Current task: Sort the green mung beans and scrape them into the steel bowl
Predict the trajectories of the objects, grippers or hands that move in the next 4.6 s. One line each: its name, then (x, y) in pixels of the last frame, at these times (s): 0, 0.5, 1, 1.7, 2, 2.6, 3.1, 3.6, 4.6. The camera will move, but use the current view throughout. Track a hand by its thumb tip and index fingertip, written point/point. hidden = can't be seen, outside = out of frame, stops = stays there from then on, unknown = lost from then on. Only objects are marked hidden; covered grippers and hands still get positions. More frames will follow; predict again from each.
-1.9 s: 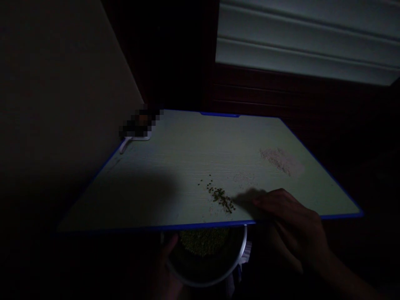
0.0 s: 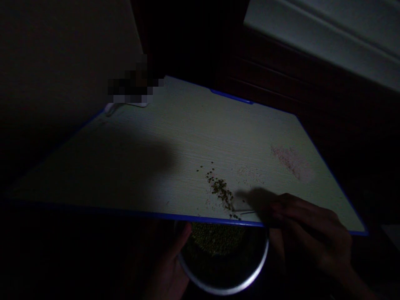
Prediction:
small clear plastic spoon: (251, 211) (253, 204) (251, 215) (255, 196) (254, 209) (255, 225) (257, 195) (247, 209) (245, 217)
right hand: (285, 221)/(272, 214) (281, 217)/(270, 206) (278, 224)/(262, 215) (279, 212)/(270, 199) (280, 220)/(269, 208) (280, 225)/(271, 217) (284, 215)/(276, 199) (279, 221)/(265, 208) (276, 228)/(264, 216)

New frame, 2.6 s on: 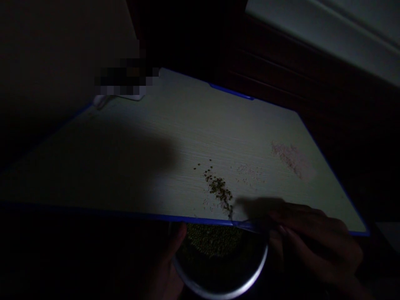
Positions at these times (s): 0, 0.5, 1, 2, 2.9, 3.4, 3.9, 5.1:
small clear plastic spoon: (255, 227) (258, 195) (247, 209) (244, 218) (248, 200) (245, 205) (256, 209) (249, 215)
left hand: (179, 230)/(173, 220) (163, 220)/(187, 196) (171, 232)/(175, 219) unknown
right hand: (281, 227)/(272, 219) (285, 216)/(278, 200) (280, 223)/(267, 210) (277, 230)/(265, 217) (280, 219)/(269, 204) (278, 216)/(262, 207) (288, 225)/(277, 213) (287, 226)/(270, 218)

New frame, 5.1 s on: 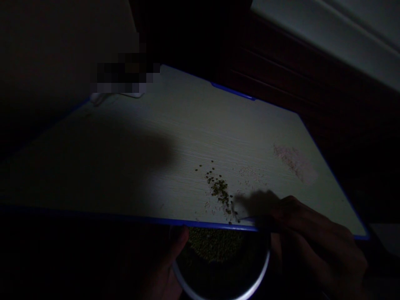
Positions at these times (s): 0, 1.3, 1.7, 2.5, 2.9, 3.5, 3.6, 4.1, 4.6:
small clear plastic spoon: (251, 218) (253, 218) (250, 219) (239, 214) (235, 218) (249, 204) (250, 200) (245, 215) (247, 212)
left hand: (176, 230)/(171, 221) (175, 228)/(165, 210) (166, 218)/(190, 193) (175, 227)/(168, 203) (166, 214)/(195, 190) (176, 225)/(169, 198) (176, 227)/(166, 201) (174, 231)/(167, 213) (165, 226)/(186, 194)
right hand: (290, 230)/(275, 223) (292, 228)/(279, 217) (287, 231)/(272, 221) (281, 232)/(263, 219) (278, 231)/(257, 230) (282, 222)/(268, 207) (282, 219)/(271, 202) (283, 229)/(270, 217) (283, 228)/(271, 212)

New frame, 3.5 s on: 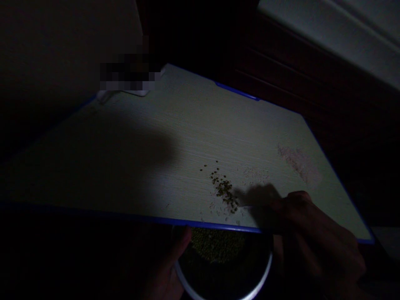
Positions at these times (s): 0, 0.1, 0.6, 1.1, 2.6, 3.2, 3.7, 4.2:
small clear plastic spoon: (254, 206) (255, 202) (250, 216) (252, 214) (245, 225) (245, 221) (258, 199) (249, 210)
left hand: (180, 225)/(172, 197) (180, 227)/(169, 200) (178, 230)/(170, 213) (170, 225)/(190, 194) (181, 231)/(164, 200) (180, 233)/(170, 204) (184, 228)/(171, 202) (183, 230)/(164, 202)
right hand: (288, 224)/(275, 209) (287, 221)/(277, 205) (288, 232)/(277, 220) (289, 230)/(278, 215) (288, 236)/(271, 226) (282, 235)/(267, 222) (287, 221)/(278, 206) (285, 222)/(269, 211)

